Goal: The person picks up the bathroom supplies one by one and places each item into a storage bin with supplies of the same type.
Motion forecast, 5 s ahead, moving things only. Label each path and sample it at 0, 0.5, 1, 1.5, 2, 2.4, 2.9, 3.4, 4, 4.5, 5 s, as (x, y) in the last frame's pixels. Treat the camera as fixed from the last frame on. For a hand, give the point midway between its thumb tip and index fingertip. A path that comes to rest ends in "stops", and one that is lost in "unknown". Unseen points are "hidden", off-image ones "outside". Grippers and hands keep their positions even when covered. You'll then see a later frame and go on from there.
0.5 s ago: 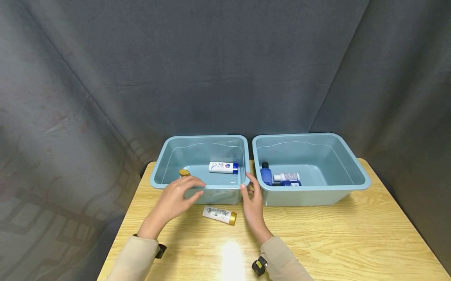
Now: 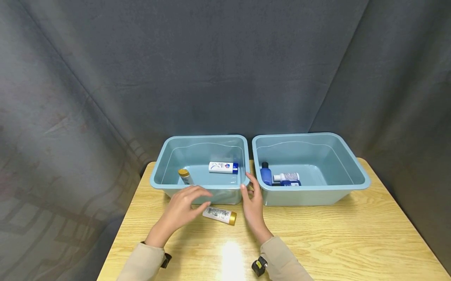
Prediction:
left hand: (213, 203) (224, 214) (227, 218) stops

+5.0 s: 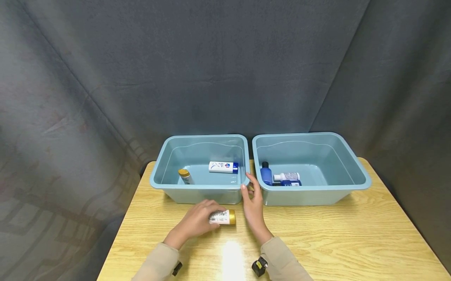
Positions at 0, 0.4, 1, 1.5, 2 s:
white shampoo bottle with gold cap: (218, 217) (218, 216) (216, 210) (216, 205) (215, 196)
left hand: (225, 221) (224, 220) (222, 213) (222, 207) (220, 199)

